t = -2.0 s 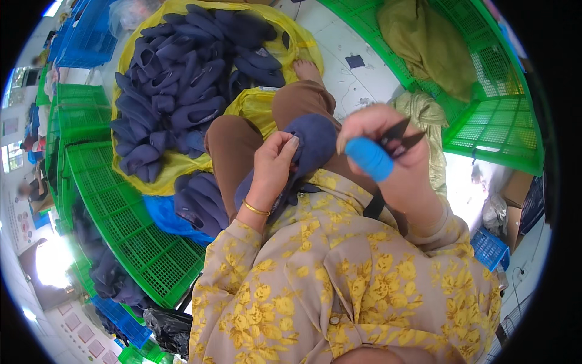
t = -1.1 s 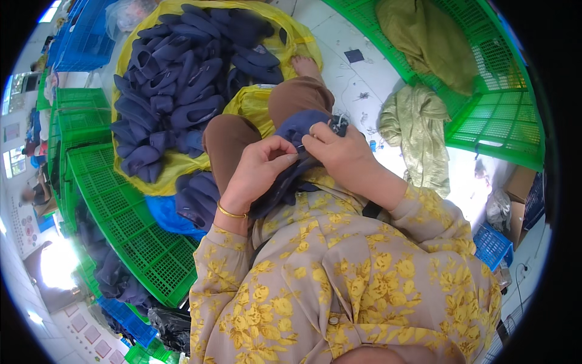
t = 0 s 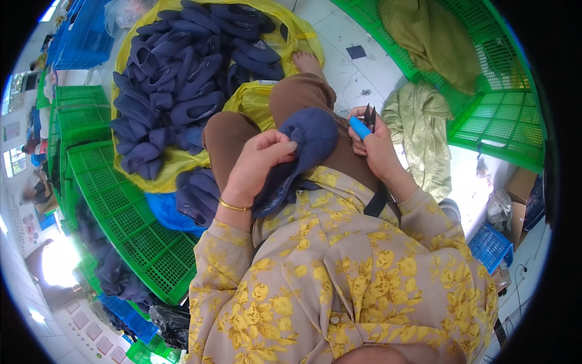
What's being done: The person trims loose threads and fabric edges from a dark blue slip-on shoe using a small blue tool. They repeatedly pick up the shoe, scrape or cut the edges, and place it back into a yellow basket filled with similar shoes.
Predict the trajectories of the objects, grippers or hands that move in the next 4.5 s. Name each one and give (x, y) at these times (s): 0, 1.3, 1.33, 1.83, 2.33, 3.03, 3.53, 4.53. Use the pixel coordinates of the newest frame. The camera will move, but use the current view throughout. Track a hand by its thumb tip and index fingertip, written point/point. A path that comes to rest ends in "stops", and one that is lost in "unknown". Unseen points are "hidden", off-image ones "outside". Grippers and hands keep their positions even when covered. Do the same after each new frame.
black thread snips: (368, 123) (320, 147) (321, 148) (342, 115) (361, 116) (353, 124) (340, 131) (350, 112)
left hand: (291, 143)/(288, 144) (297, 153)/(298, 150) (298, 153)/(299, 150) (301, 152)/(301, 151) (301, 149)/(299, 148) (299, 143)/(297, 141) (298, 141)/(294, 141) (262, 185)/(249, 171)
right hand: (352, 123)/(350, 115) (317, 155)/(311, 144) (317, 154)/(311, 144) (324, 117)/(323, 111) (340, 114)/(339, 110) (344, 131)/(343, 115) (327, 158)/(323, 145) (338, 115)/(344, 123)

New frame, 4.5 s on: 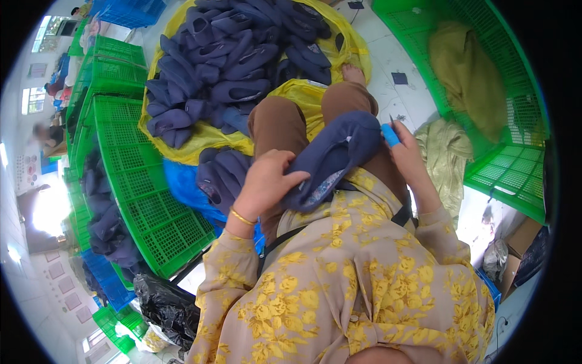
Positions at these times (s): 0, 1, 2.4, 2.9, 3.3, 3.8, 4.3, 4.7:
dark blue slip-on shoe: (329, 160) (181, 167) hidden hidden hidden hidden hidden hidden
black thread snips: (396, 127) (408, 126) (416, 153) (342, 169) (392, 168) (404, 169) (404, 176) (395, 179)
small dark blue fabric bow: hidden hidden hidden (320, 186) (357, 180) (367, 172) (367, 173) (356, 181)
left hand: (302, 173)/(291, 157) (176, 190)/(180, 186) (281, 161)/(290, 145) unknown
right hand: (385, 127)/(387, 135) (392, 126)/(395, 124) (400, 152)/(403, 149) (338, 199)/(323, 193) (370, 175)/(368, 168) (383, 174)/(380, 162) (378, 178)/(377, 175) (371, 184)/(366, 180)

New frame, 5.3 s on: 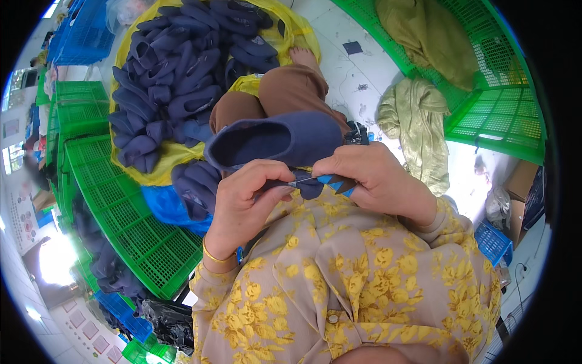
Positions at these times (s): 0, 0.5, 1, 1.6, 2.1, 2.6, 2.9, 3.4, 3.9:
black thread snips: (345, 180) (345, 194) (345, 163) (346, 193) (342, 196) (341, 187) (337, 188) (332, 193) (336, 189)
small dark blue fabric bow: (298, 183) (297, 190) (301, 206) (306, 210) (309, 210) (312, 202) (300, 181) stops
thin sewing needle: (303, 180) (301, 187) (304, 203) (310, 210) hidden hidden hidden hidden hidden
left hand: (281, 189)/(287, 180) (282, 196)/(286, 176) (291, 206)/(296, 189) (297, 209)/(302, 205) (302, 210)/(306, 202) (305, 203)/(306, 193) (300, 184)/(298, 176) (299, 183)/(301, 178) (303, 180)/(305, 176)
right hand: (346, 181)/(318, 171) (345, 191)/(313, 181) (344, 203)/(315, 199) (350, 215)/(317, 204) (338, 215)/(321, 208) (337, 204)/(319, 197) (327, 185)/(311, 174) (317, 191)/(306, 185) (324, 191)/(307, 190)

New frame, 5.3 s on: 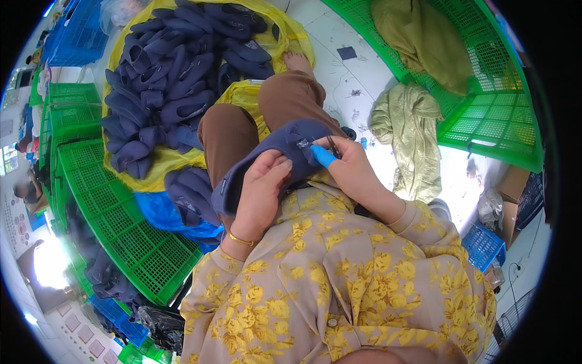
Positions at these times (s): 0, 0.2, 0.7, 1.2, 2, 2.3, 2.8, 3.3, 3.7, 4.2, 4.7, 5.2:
black thread snips: (334, 149) (327, 154) (325, 163) (323, 166) (329, 171) (328, 173) (324, 173) (322, 170) (320, 169) (318, 171) (319, 157) (372, 96)
small dark blue fabric bow: (303, 145) (301, 146) (298, 152) (299, 160) (295, 161) stops
left hand: (287, 161)/(293, 155) (281, 160)/(286, 155) (283, 157)/(285, 156) (296, 151)/(291, 165) (288, 158)/(285, 164) (288, 159)/(285, 164) (288, 162)/(292, 154) (286, 163)/(292, 155) (285, 163)/(288, 161) (284, 163)/(286, 161) (292, 164)/(299, 158) (294, 166)/(298, 161)
right hand: (314, 151)/(310, 148) (310, 155)/(311, 153) (309, 161)/(316, 160) (305, 166)/(316, 163) (315, 173)/(310, 169) (319, 178)/(309, 169) (319, 179)/(308, 168) (317, 176)/(307, 165) (312, 172)/(306, 160) (315, 178)/(306, 161) (308, 164)/(305, 149) (355, 89)/(351, 85)

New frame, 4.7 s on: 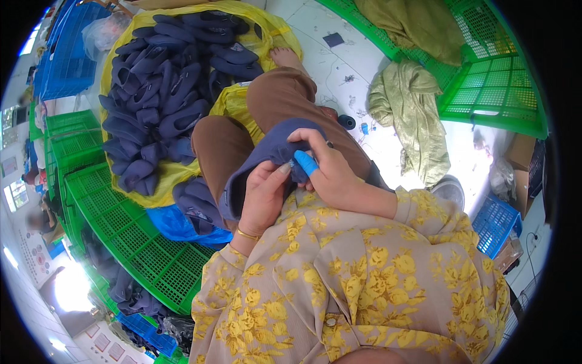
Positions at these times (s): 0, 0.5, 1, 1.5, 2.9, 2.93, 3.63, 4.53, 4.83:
dark blue slip-on shoe: (267, 157) (266, 158) (269, 159) (271, 158) (265, 160) (264, 160) (262, 160) (260, 163) (246, 177)
black thread snips: (313, 155) (354, 86) (328, 166) (324, 172) (325, 151) (325, 151) (310, 154) (301, 142) (284, 127)
small dark blue fabric bow: (292, 165) (290, 165) (295, 168) (296, 168) (304, 162) (303, 162) hidden hidden hidden
right hand: (303, 164)/(297, 149) (334, 81)/(329, 78) (329, 166)/(309, 158) (325, 174)/(307, 162) (330, 152)/(307, 152) (330, 151)/(307, 152) (304, 161)/(308, 140) (302, 169)/(286, 168) (264, 167)/(246, 160)

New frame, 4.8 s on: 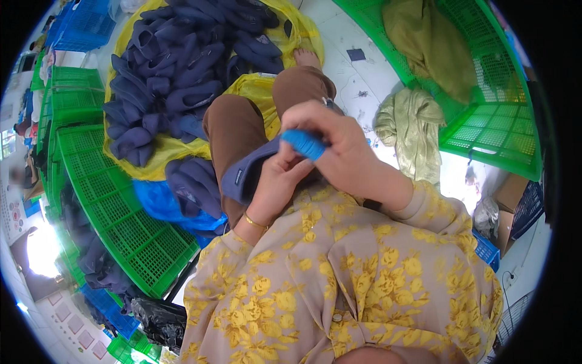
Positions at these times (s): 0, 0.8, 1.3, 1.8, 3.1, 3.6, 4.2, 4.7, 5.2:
dark blue slip-on shoe: (261, 159) (253, 142) (264, 141) (266, 142) (267, 142) (269, 142) (274, 139) (270, 143) (270, 143)
black thread snips: (329, 111) (307, 134) (302, 179) (304, 184) (295, 185) (289, 189) (297, 152) (312, 169) (302, 180)
thin sewing needle: hidden hidden (277, 186) (279, 187) hidden hidden hidden (282, 174) (282, 181)
left hand: (312, 160)/(312, 158) (269, 184)/(266, 170) (268, 194)/(263, 184) (268, 196)/(265, 186) (268, 196)/(265, 189) (269, 197)/(268, 188) (272, 189)/(270, 181) (271, 193)/(267, 186) (271, 193)/(266, 187)
right hand: (297, 145)/(285, 133) (279, 149)/(273, 146) (304, 182)/(283, 179) (309, 184)/(285, 184) (305, 187)/(281, 186) (294, 190)/(269, 180) (276, 185)/(272, 182) (297, 180)/(290, 174) (298, 186)/(289, 182)

